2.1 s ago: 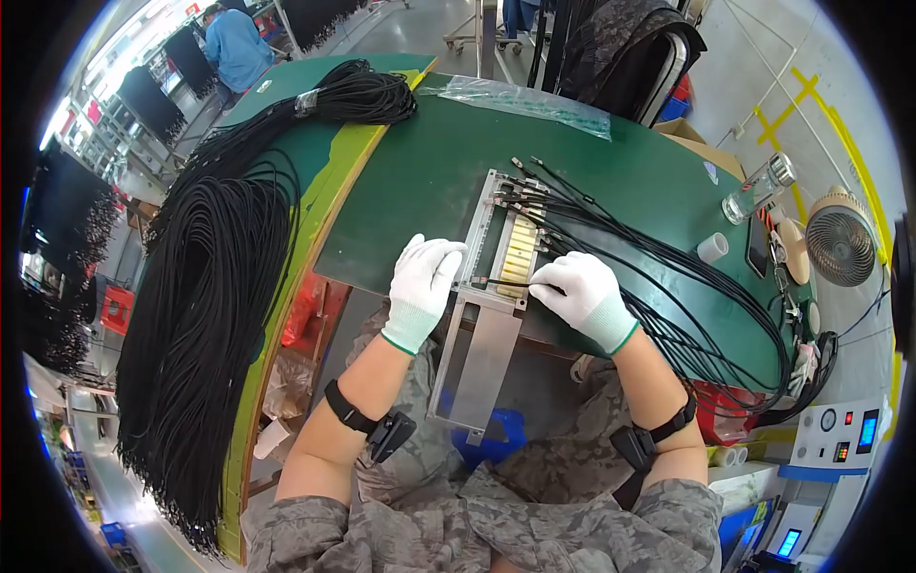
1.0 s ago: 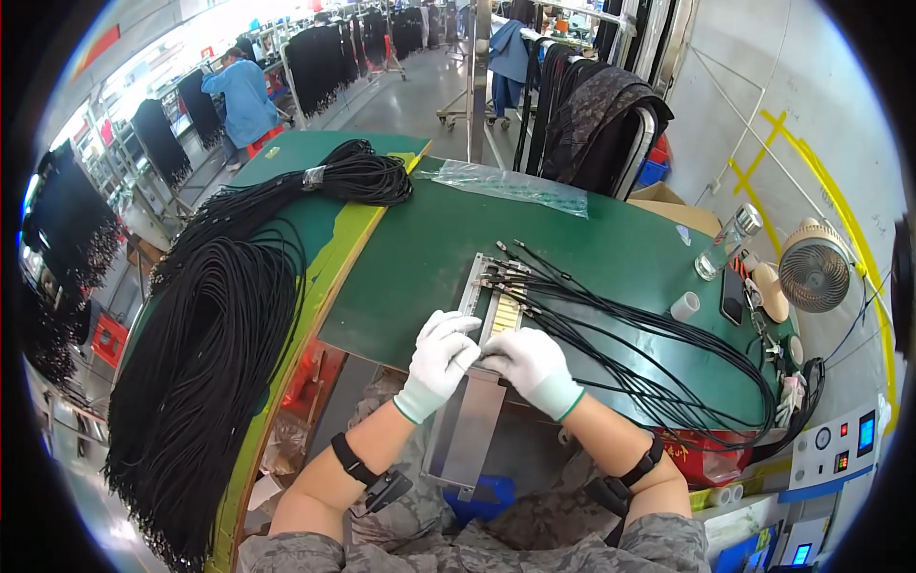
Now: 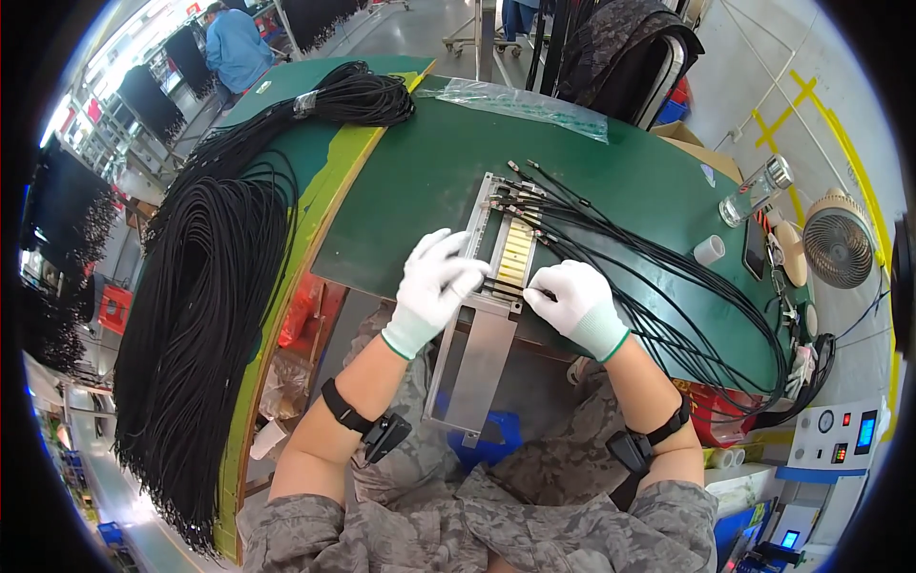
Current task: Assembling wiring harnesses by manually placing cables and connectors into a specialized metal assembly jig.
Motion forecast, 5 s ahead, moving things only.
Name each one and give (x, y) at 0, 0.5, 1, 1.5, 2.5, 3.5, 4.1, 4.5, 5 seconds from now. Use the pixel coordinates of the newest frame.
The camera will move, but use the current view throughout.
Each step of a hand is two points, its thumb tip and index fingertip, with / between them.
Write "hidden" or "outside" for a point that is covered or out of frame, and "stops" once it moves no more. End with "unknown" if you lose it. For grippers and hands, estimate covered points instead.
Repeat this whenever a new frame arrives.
black cable with connector: hidden (545, 229) (491, 272) (497, 264) (512, 279) stops
black cable with connector: hidden hidden hidden hidden (550, 231) (511, 263) (512, 272) stops
black cable with connector: hidden hidden hidden hidden hidden hidden (547, 230) (506, 259) (511, 259)
left hand: (475, 275)/(480, 262) (500, 295)/(498, 276) (484, 273)/(481, 267) (462, 260)/(458, 256) (499, 284)/(503, 270) (470, 249)/(468, 243) (487, 259)/(483, 250) (483, 256)/(481, 254) (465, 243)/(464, 239)
right hand: (529, 293)/(539, 294) (555, 240)/(561, 233) (519, 282)/(524, 267) (524, 276)/(531, 274) (559, 237)/(569, 231) (532, 267)/(536, 265) (555, 233)/(563, 227) (511, 270)/(515, 259) (534, 270)/(538, 263)

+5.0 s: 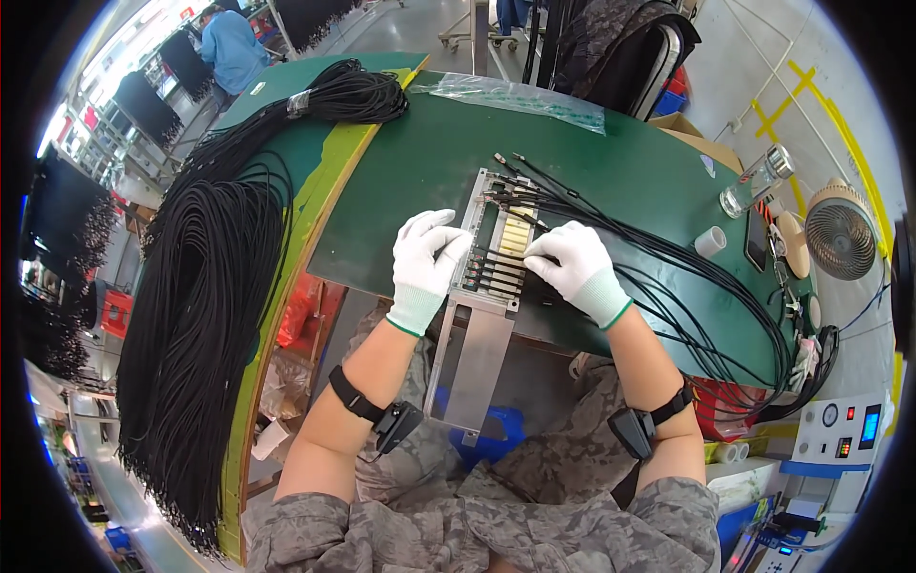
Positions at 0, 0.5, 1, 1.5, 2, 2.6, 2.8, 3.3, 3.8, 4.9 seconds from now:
black cable with connector: hidden hidden (548, 225) (501, 249) (513, 246) hidden hidden hidden (510, 264) (510, 264)
black cable with connector: hidden hidden hidden hidden hidden (549, 223) (545, 220) (553, 221) (509, 254) (513, 253)
left hand: (462, 239)/(461, 236) (478, 247)/(479, 235) (500, 269)/(503, 249) (479, 241)/(471, 239) (455, 229)/(458, 226) (504, 263)/(506, 244) (505, 279)/(507, 266) (501, 273)/(504, 261) (480, 243)/(476, 245) (457, 232)/(460, 233)
right hand: (533, 265)/(537, 259) (536, 258)/(540, 256) (559, 231)/(567, 227) (512, 258)/(518, 255) (549, 252)/(553, 254) (548, 236)/(557, 234) (550, 233)/(560, 227) (563, 235)/(571, 229) (527, 255)/(532, 245) (549, 258)/(554, 256)

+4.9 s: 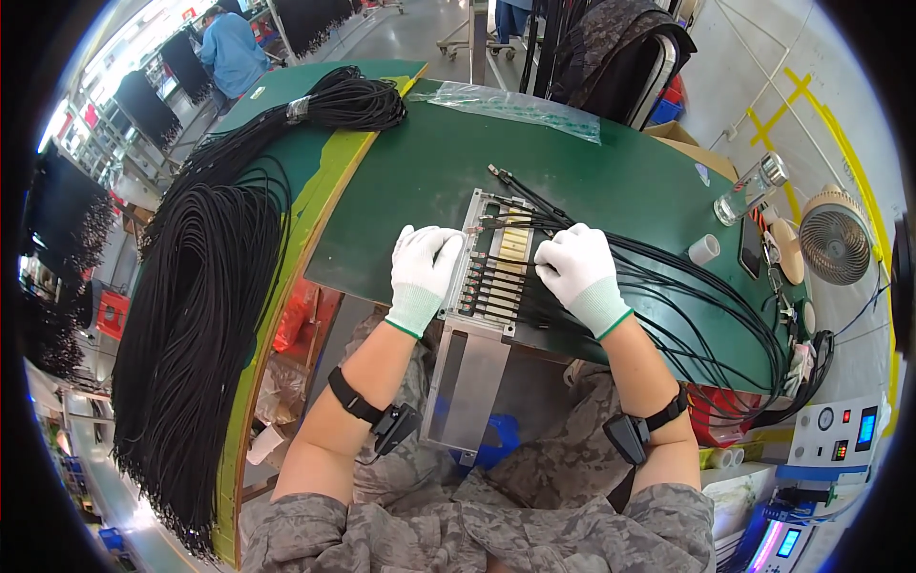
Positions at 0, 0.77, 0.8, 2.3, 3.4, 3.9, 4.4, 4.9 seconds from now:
black cable with connector: hidden (552, 227) (553, 228) (510, 247) (510, 253) stops
black cable with connector: hidden hidden hidden hidden hidden (537, 219) (525, 241) (510, 246)
left hand: (453, 240)/(456, 241) (501, 277)/(506, 259) (501, 277)/(506, 258) (481, 242)/(477, 237) (451, 231)/(453, 233) (503, 269)/(505, 249) (479, 239)/(476, 238) (462, 232)/(464, 231)
right hand: (543, 265)/(548, 264) (561, 228)/(569, 224) (566, 223)/(575, 220) (524, 254)/(528, 247) (535, 256)/(541, 254) (541, 232)/(546, 229) (536, 251)/(542, 243) (536, 260)/(537, 254)

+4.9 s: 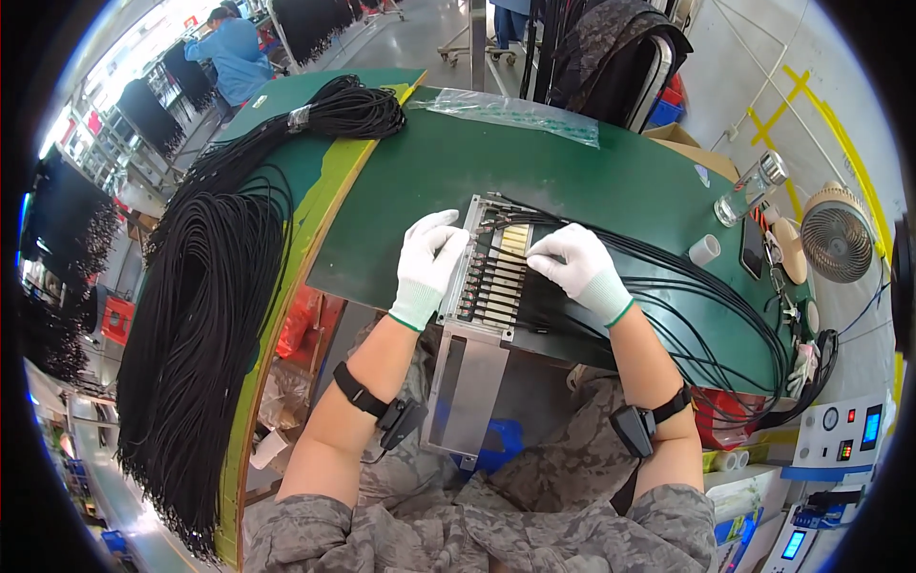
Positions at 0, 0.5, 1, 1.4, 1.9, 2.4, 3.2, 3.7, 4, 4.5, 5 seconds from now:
black cable with connector: hidden hidden (539, 223) (558, 207) (505, 245) (513, 245) (517, 253) hidden hidden hidden (511, 261)
black cable with connector: hidden hidden hidden hidden hidden hidden hidden (545, 223) (528, 236) (506, 257) (517, 249)
left hand: (462, 240)/(465, 239) (462, 246)/(464, 240) (498, 277)/(502, 259) (497, 270)/(498, 255) (483, 243)/(482, 242) (464, 230)/(460, 229) (498, 266)/(501, 246) (503, 274)/(503, 261) (484, 242)/(482, 244) (489, 247)/(479, 248) (467, 234)/(465, 232)
right hand: (535, 267)/(537, 261) (540, 260)/(546, 261) (546, 236)/(556, 227) (573, 203)/(577, 198) (514, 255)/(517, 242) (523, 254)/(525, 246) (534, 252)/(537, 242) (554, 232)/(562, 226) (544, 238)/(553, 235) (515, 265)/(522, 259) (540, 253)/(547, 254)

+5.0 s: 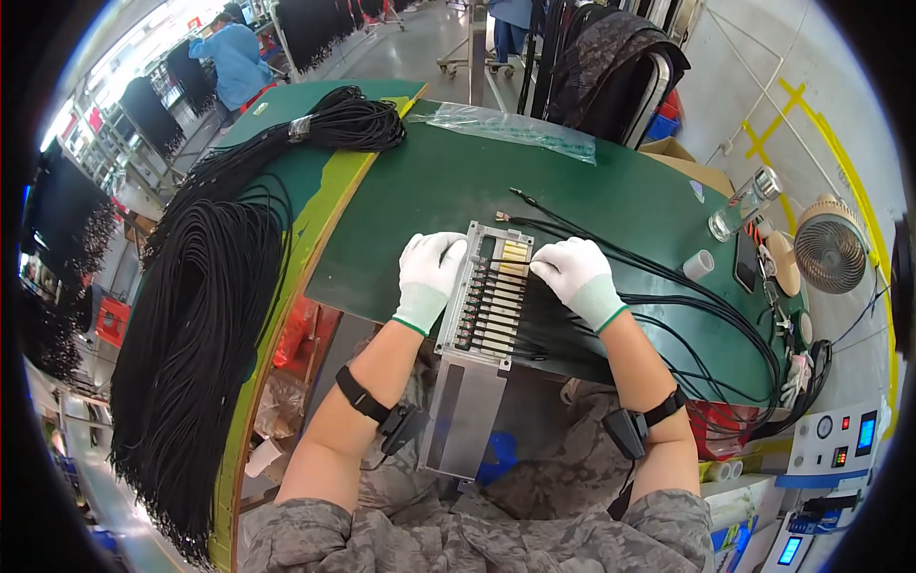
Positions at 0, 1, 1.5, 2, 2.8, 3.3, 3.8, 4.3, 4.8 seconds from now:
black cable with connector: hidden hidden (536, 225) (530, 230) (510, 248) (511, 256) stops
black cable with connector: (525, 222) (525, 222) (525, 222) (525, 222) (525, 222) (525, 222) (530, 229) (502, 249) (512, 248)
left hand: (463, 246)/(461, 244) (478, 251)/(481, 233) (503, 287)/(504, 266) (485, 252)/(482, 244) (463, 239)/(459, 234) (458, 242)/(458, 240) (500, 275)/(501, 256) (480, 242)/(474, 243) (460, 238)/(458, 238)
right hand: (535, 266)/(542, 267) (531, 262)/(538, 262) (542, 232)/(551, 228) (548, 237)/(556, 233) (537, 257)/(540, 254) (548, 258)/(551, 259) (555, 234)/(563, 232) (504, 261)/(509, 252) (540, 250)/(541, 249)

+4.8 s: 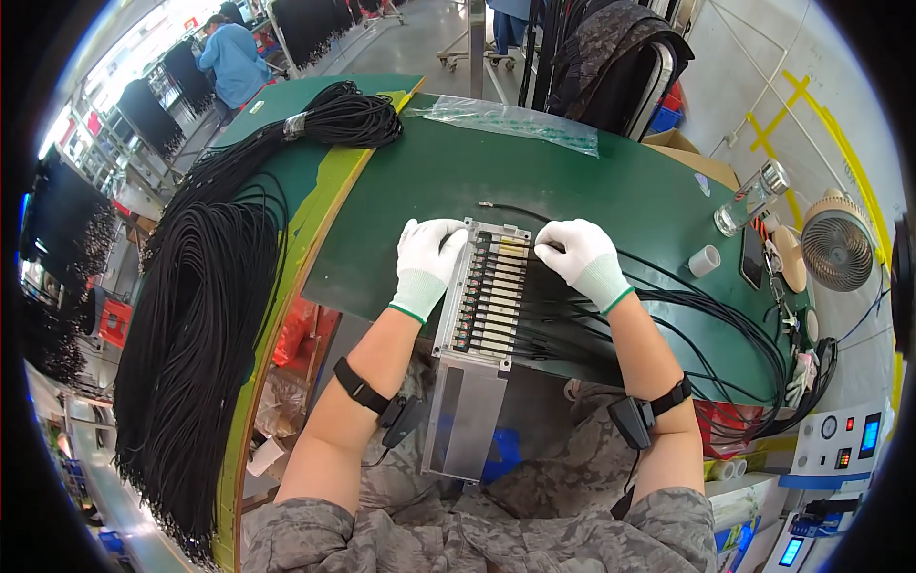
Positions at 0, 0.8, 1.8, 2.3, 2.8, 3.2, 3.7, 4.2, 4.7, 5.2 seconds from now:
hinged metal jig lid: (464, 421) (464, 421) (464, 421) (464, 421) (464, 421) (464, 421) (464, 421) (464, 421) (514, 363) (506, 288)
black cable with connector: (508, 208) (516, 210) (507, 231) (511, 228) (523, 229) (510, 232) (493, 229) hidden hidden hidden
left hand: (460, 235)/(458, 235) (511, 270)/(507, 246) (470, 222)/(464, 215) (473, 226)/(475, 221) (477, 226)/(481, 224) (460, 227)/(465, 222) (450, 229)/(453, 224) (471, 226)/(476, 219) (472, 228)/(479, 218) (466, 243)/(472, 232)
right hand: (542, 246)/(544, 245) (547, 223)/(554, 212) (541, 239)/(536, 228) (550, 232)/(539, 222) (562, 234)/(551, 225) (541, 234)/(532, 229) (523, 233)/(511, 229) (543, 303)/(513, 284) (515, 371)/(498, 349) (603, 320)/(605, 291)

